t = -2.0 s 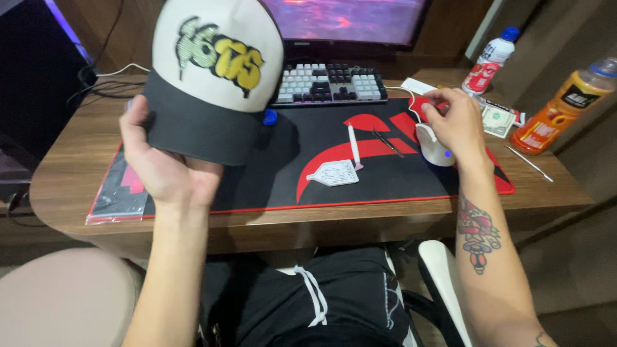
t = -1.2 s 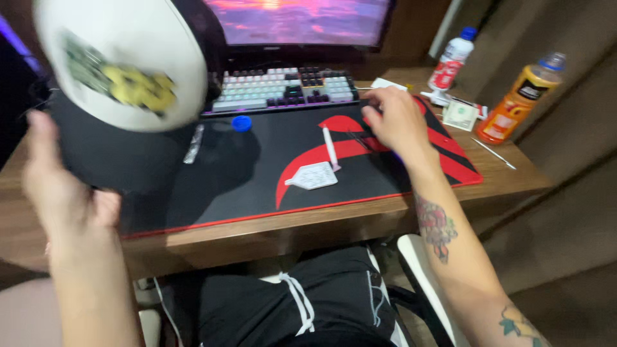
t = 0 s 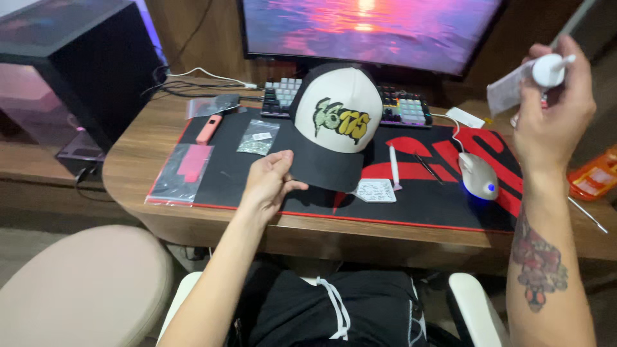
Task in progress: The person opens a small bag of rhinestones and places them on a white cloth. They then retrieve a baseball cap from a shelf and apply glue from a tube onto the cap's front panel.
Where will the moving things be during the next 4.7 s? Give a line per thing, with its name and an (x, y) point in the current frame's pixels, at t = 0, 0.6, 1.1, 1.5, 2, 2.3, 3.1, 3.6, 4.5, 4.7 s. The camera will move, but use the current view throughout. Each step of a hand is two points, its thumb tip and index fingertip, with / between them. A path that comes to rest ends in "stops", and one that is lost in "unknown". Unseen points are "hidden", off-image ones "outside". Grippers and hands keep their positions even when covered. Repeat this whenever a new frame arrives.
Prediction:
black and white baseball cap: (333, 127) (175, 78) (267, 125) (271, 132) (277, 127) stops
B-7000 glue tube: (521, 85) (344, 115) (353, 132) (398, 149) (436, 130) (481, 130) (421, 146) (425, 146) (446, 145) (444, 145)
blue bottle cap: (317, 130) (317, 130) (350, 144) (386, 158) stops
small white glue tube cap: (568, 60) (330, 106) (338, 128) (383, 141) (427, 89) (480, 80) hidden hidden hidden hidden
left hand: (291, 154)/(294, 155) (165, 133)/(178, 141) (228, 156)/(230, 160) (251, 171)/(246, 176) (368, 169)/(360, 165) (411, 165)/(417, 160) (395, 128)/(413, 124) (397, 121)/(375, 133) (360, 142)/(363, 144) (361, 151)/(362, 145)
right hand: (529, 76)/(557, 41) (335, 132)/(326, 105) (352, 154)/(338, 129) (388, 171)/(374, 141) (412, 134)/(421, 100) (455, 125)/(472, 86) (394, 165)/(386, 133) (391, 167)/(390, 126) (459, 110)/(412, 106) (468, 107)/(415, 114)

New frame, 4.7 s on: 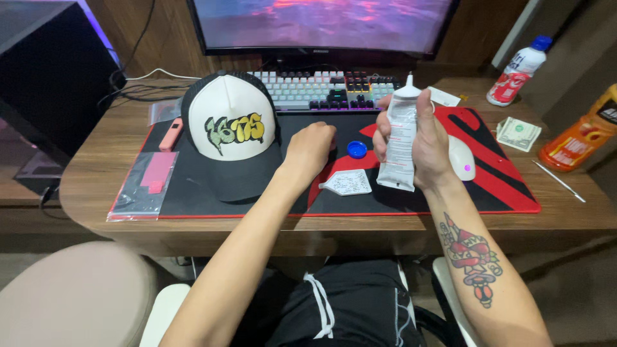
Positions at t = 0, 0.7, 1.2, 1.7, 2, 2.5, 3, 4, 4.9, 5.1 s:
black and white baseball cap: (231, 133) (231, 133) (230, 134) (211, 121) (232, 155) (267, 181) (303, 208) (321, 191) (324, 161) (312, 129)
B-7000 glue tube: (400, 137) (403, 135) (394, 142) (392, 132) (459, 174) (536, 259) (499, 246) (498, 261) (478, 229) (465, 187)
left hand: (329, 145)/(331, 138) (323, 161)/(316, 150) (222, 186)/(230, 198) (157, 148)/(168, 128) (153, 217)/(185, 163) unknown
right hand: (427, 92)/(376, 103) (428, 99)/(382, 98) (411, 109)/(372, 104) (390, 120)/(383, 116) (482, 125)/(423, 86) (590, 327)/(535, 211) (449, 286)/(442, 189) (423, 227)/(437, 173) (418, 207)/(442, 163) (400, 164)/(414, 129)

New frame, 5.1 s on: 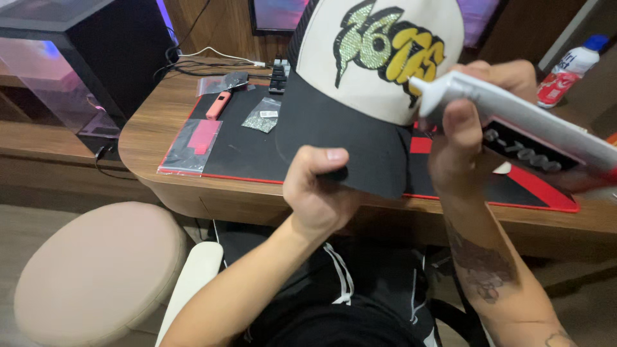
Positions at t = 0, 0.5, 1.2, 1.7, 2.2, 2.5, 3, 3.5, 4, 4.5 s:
black and white baseball cap: (366, 87) (354, 96) (363, 102) stops
B-7000 glue tube: (516, 133) (502, 158) (523, 163) (526, 165) (528, 165) (529, 164) (528, 164) (527, 164) (527, 168) (527, 171)
left hand: (333, 156)/(350, 141) (315, 167)/(335, 151) (331, 192)/(355, 157) (332, 196)/(350, 151) (332, 200)/(356, 158) (332, 201)/(354, 160) (334, 202)/(357, 167) (335, 204)/(362, 174) (335, 205)/(361, 176) (336, 206)/(365, 190)
right hand: (456, 105)/(468, 85) (436, 124)/(452, 104) (453, 127)/(472, 113) (449, 130)/(454, 140) (452, 130)/(461, 125) (452, 129)/(453, 154) (453, 129)/(451, 144) (450, 129)/(455, 151) (453, 132)/(451, 135) (453, 136)/(459, 118)

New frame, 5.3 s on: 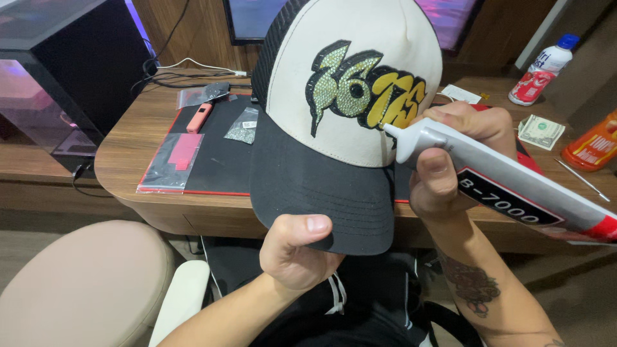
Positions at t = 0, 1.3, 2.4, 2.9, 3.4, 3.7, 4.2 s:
black and white baseball cap: (340, 121) (341, 124) (340, 127) (345, 124) (294, 93) (255, 74) (176, 71)
B-7000 glue tube: (503, 183) (501, 188) (500, 190) (539, 153) (459, 85) (364, 145) (275, 152)
left hand: (318, 227)/(345, 220) (318, 230)/(343, 197) (318, 236)/(340, 190) (293, 202)/(314, 156) (186, 124)/(255, 64) (133, 107)/(216, 38) (35, 115)/(108, 31)
right hand: (426, 152)/(423, 162) (427, 161)/(420, 129) (421, 165)/(421, 157) (536, 156)/(502, 123) (410, 69)/(425, 62) (342, 122)/(339, 102) (273, 123)/(272, 118)

